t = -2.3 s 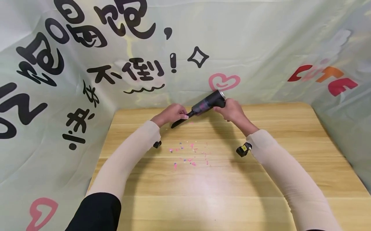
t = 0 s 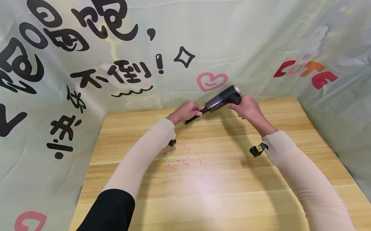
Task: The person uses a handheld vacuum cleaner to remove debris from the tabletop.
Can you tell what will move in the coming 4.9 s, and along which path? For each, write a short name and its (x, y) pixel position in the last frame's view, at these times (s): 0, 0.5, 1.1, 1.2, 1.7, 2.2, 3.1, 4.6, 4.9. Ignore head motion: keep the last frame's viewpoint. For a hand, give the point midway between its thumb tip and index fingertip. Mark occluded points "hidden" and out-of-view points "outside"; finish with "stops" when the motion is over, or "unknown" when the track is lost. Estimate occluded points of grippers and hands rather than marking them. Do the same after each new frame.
black handheld vacuum cleaner: (218, 101) (215, 105) (216, 111) (215, 112) (207, 114) (206, 113) (213, 116) (222, 122) (225, 123)
left hand: (205, 113) (202, 117) (202, 125) (201, 126) (194, 127) (194, 127) (200, 132) (209, 137) (212, 139)
right hand: (236, 105) (233, 109) (234, 115) (232, 116) (225, 117) (224, 116) (231, 118) (242, 124) (245, 126)

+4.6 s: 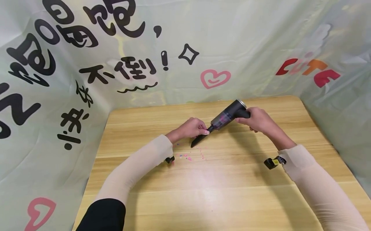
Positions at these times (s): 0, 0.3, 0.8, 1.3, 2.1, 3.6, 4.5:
black handheld vacuum cleaner: (224, 118) (227, 120) (232, 120) (238, 123) (241, 130) (240, 119) (234, 120)
left hand: (211, 133) (214, 135) (219, 136) (224, 139) (226, 147) (225, 132) (220, 136)
right hand: (244, 120) (247, 122) (253, 123) (259, 127) (263, 134) (260, 123) (253, 124)

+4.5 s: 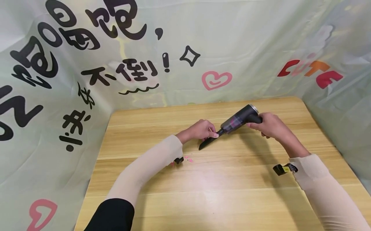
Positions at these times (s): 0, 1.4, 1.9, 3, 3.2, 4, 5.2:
black handheld vacuum cleaner: (235, 122) (222, 113) (214, 111) (209, 116) (209, 117) stops
left hand: (221, 137) (209, 126) (202, 124) (197, 130) (197, 132) stops
right hand: (255, 126) (241, 116) (232, 114) (227, 117) (227, 118) (222, 120) (225, 119)

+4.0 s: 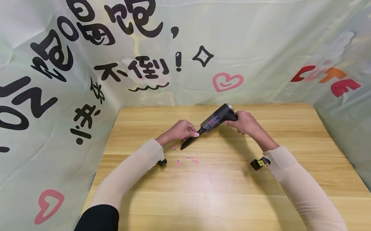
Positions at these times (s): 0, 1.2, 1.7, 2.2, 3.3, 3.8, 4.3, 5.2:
black handheld vacuum cleaner: (213, 121) (216, 120) (221, 121) (231, 123) (226, 128) (221, 128) (216, 127) (210, 128)
left hand: (201, 135) (204, 135) (209, 135) (219, 139) (214, 145) (210, 145) (204, 144) (199, 146)
right hand: (231, 123) (235, 122) (241, 124) (251, 126) (246, 131) (241, 130) (235, 129) (229, 130)

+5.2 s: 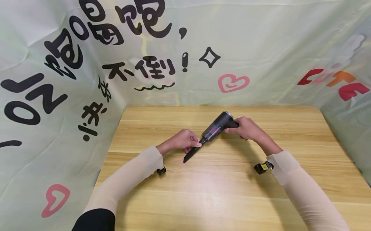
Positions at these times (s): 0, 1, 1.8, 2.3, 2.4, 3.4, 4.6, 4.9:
black handheld vacuum cleaner: (214, 129) (215, 130) (220, 128) (222, 128) (222, 128) (229, 128) (234, 125) (233, 124)
left hand: (203, 146) (203, 146) (208, 144) (209, 143) (209, 143) (215, 143) (217, 134) (216, 131)
right hand: (233, 132) (234, 133) (239, 131) (241, 131) (242, 131) (249, 131) (256, 135) (255, 139)

